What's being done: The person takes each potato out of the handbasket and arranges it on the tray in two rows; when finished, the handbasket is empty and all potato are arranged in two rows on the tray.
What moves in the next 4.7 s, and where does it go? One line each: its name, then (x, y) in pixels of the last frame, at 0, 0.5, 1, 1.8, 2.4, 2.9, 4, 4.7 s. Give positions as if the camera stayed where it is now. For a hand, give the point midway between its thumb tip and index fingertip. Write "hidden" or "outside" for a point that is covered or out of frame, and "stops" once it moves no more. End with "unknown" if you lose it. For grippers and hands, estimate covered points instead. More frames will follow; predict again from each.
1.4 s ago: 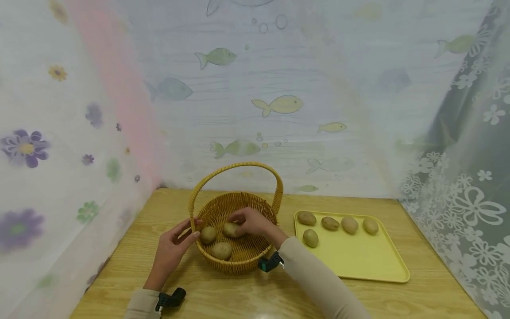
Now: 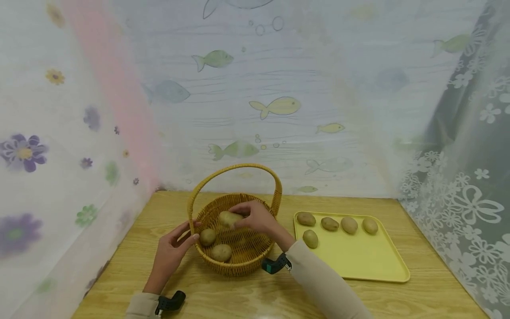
long oval potato: (231, 219) (238, 215) (244, 215) (261, 213) (275, 217) (287, 221) (310, 223) (330, 216)
right hand: (227, 219) (233, 215) (240, 214) (258, 212) (273, 216) (283, 220) (307, 223) (327, 215)

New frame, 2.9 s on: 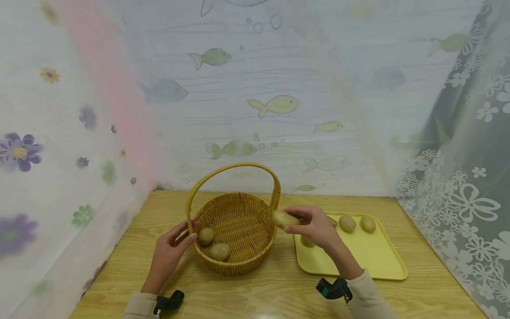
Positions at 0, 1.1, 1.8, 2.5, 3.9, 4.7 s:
long oval potato: (285, 220) (309, 221) (329, 215) (334, 219) (332, 236) (332, 238)
right hand: (282, 219) (306, 222) (325, 214) (331, 217) (329, 232) (328, 236)

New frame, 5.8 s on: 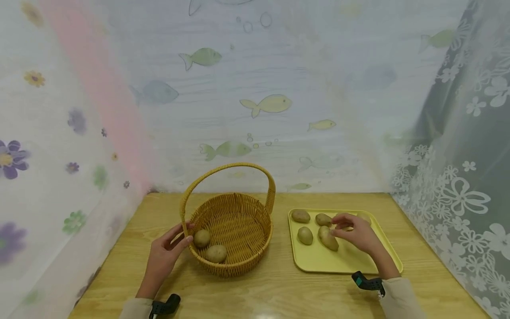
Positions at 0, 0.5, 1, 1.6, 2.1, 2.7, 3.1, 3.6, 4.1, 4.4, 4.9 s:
right hand: (329, 226) (312, 213) (280, 209) (252, 210) (227, 210) (207, 211) (200, 216) (199, 227) (199, 235) stops

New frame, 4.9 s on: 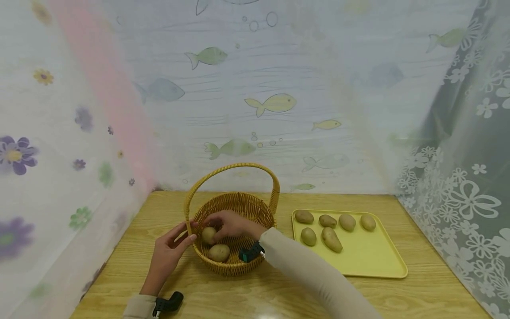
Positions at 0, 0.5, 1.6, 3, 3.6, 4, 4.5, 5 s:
small round potato: (210, 235) (210, 229) (207, 226) (218, 217) (226, 214) (230, 212) (238, 211) (244, 209)
right hand: (203, 234) (204, 231) (201, 226) (212, 216) (221, 214) (226, 212) (234, 209) (239, 208)

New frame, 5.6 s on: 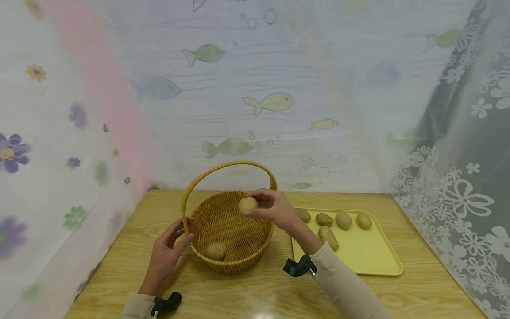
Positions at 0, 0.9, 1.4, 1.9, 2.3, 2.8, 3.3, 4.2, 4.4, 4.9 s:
small round potato: (248, 206) (265, 204) (276, 207) (288, 208) (296, 210) (308, 211) (319, 212) (337, 213) (340, 215) (345, 220)
right hand: (243, 205) (261, 203) (272, 205) (285, 207) (293, 208) (304, 209) (315, 209) (334, 211) (337, 212) (344, 216)

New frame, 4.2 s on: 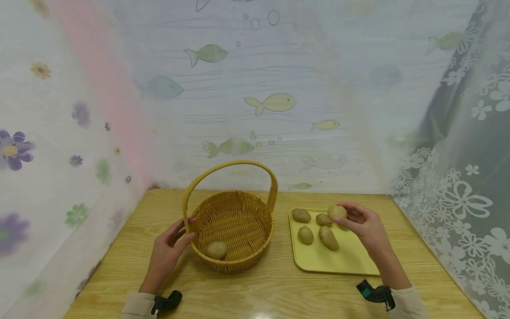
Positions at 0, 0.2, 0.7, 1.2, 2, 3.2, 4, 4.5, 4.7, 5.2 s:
small round potato: (337, 214) (340, 215) (345, 220) (351, 225) (349, 232) (348, 237) stops
right hand: (334, 211) (337, 212) (344, 216) (349, 221) (346, 227) (344, 234) (345, 235) (346, 233) (346, 229) (339, 217)

